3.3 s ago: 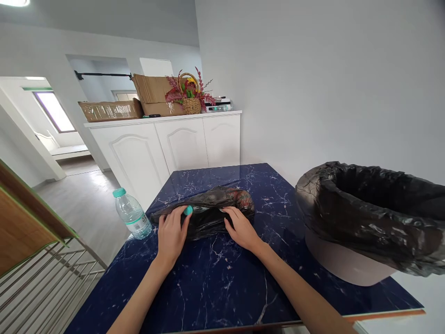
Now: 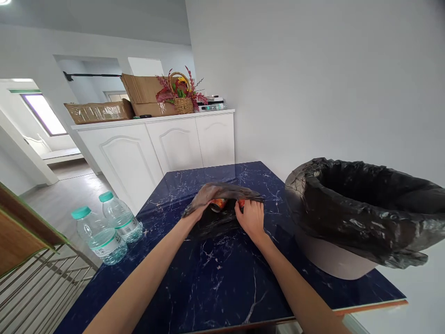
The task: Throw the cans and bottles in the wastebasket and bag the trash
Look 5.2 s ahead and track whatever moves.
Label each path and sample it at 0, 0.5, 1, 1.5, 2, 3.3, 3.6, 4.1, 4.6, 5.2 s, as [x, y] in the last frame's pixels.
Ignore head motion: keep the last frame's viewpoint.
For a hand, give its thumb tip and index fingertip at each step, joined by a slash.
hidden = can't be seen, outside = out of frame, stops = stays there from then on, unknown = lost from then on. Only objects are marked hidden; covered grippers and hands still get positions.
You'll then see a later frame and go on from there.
orange soda can: [218, 203] [216, 198] [204, 208] [178, 229] [83, 292] [77, 294] stops
orange soda can: [241, 203] [233, 201] [230, 200] [233, 203] [231, 208] [212, 246] [203, 248] [142, 228] [138, 244] [133, 246]
black plastic bag: [222, 212] [211, 215] stops
right hand: [237, 203]/[240, 196] [233, 209]/[237, 194] [240, 197]/[239, 198] [243, 197]/[241, 203] [240, 201]/[240, 206] [228, 238]/[207, 240] [225, 234]/[205, 234] [225, 217]/[209, 221] [224, 218]/[211, 223] [232, 208]/[223, 217]

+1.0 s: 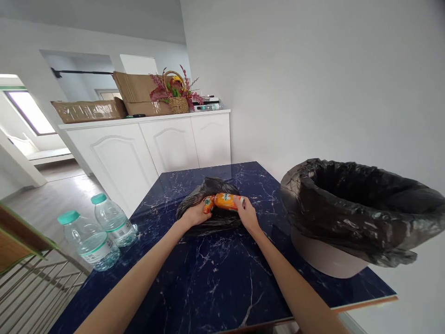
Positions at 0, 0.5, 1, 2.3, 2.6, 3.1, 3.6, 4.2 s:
orange soda can: [200, 210] [173, 234] [70, 303] [64, 306] stops
orange soda can: [227, 201] [230, 204] [228, 209] [208, 250] [199, 253] [135, 233] [131, 249] [126, 251]
right hand: [236, 198]/[235, 200] [240, 198]/[237, 205] [236, 202]/[236, 207] [225, 241]/[204, 243] [222, 237]/[201, 237] [221, 219]/[205, 224] [220, 220]/[207, 225] [229, 210]/[220, 220]

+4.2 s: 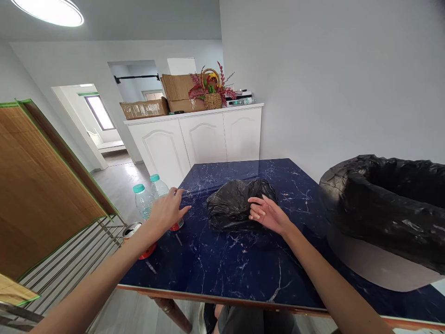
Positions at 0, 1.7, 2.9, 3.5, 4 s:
black plastic bag: [238, 203] [252, 240] [259, 252] [256, 233] [255, 231]
left hand: [190, 206]/[186, 194] [226, 204]/[224, 204] [231, 212]/[232, 209] [212, 200]/[210, 197] [232, 224]/[231, 210]

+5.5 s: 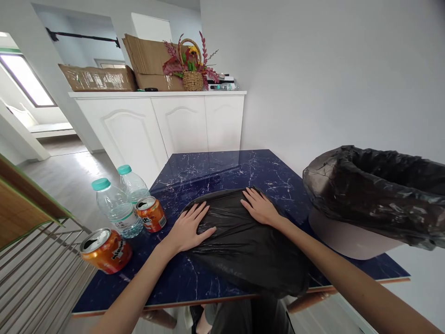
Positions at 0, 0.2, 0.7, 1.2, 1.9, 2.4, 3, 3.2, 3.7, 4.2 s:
black plastic bag: [243, 241] [244, 242] [240, 239] [251, 245] [267, 232] [243, 232] [237, 239] [233, 247] [215, 265] [266, 252]
left hand: [213, 230]/[211, 206] [211, 225]/[212, 208] [207, 219]/[204, 207] [201, 269]/[208, 250] [212, 238]/[220, 218] [204, 242]/[211, 222] [194, 253]/[188, 247] [194, 255]/[184, 244] [189, 254]/[173, 233] [233, 259]/[211, 227]
right hand: [242, 201]/[243, 192] [242, 205]/[244, 194] [277, 306]/[244, 269] [329, 258]/[303, 240] [222, 243]/[220, 216] [253, 212]/[249, 200] [252, 212]/[238, 196] [230, 228]/[221, 212] [256, 224]/[249, 210] outside/[215, 267]

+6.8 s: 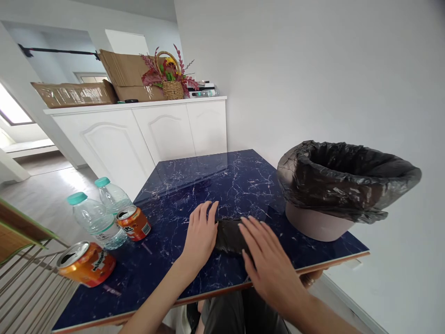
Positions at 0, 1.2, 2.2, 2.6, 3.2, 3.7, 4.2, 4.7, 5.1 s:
black plastic bag: [232, 237] [231, 237] [260, 185] [263, 185] stops
left hand: [216, 220]/[218, 204] [208, 214]/[208, 205] [207, 215]/[207, 207] [208, 218]/[208, 209] [208, 220]/[209, 210] stops
right hand: [246, 250]/[238, 223] [226, 282]/[232, 255] [263, 193]/[269, 187] [260, 200]/[266, 194] [254, 194]/[269, 184] [257, 193]/[266, 187] [246, 227]/[250, 211] stops

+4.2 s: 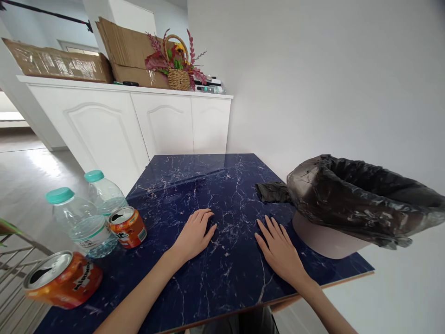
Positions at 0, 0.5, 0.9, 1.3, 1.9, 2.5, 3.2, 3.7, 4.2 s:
wastebasket with black liner: [355, 206] [355, 206] [355, 206] [355, 206] [355, 206] [350, 202] [264, 202] [246, 208] [248, 210]
left hand: [216, 226]/[216, 216] [216, 224]/[218, 214] [217, 223]/[219, 213] [215, 221]/[217, 212] [212, 217]/[213, 210] [209, 213]/[209, 208] [197, 209]/[198, 207] [195, 217]/[198, 211] [199, 225]/[201, 223]
right hand: [256, 237]/[258, 220] [256, 237]/[257, 220] [257, 236]/[258, 219] [257, 236]/[258, 220] [295, 240]/[283, 219] [375, 201]/[376, 198] [296, 206]/[298, 212] [304, 210]/[310, 187] [300, 235]/[296, 235]

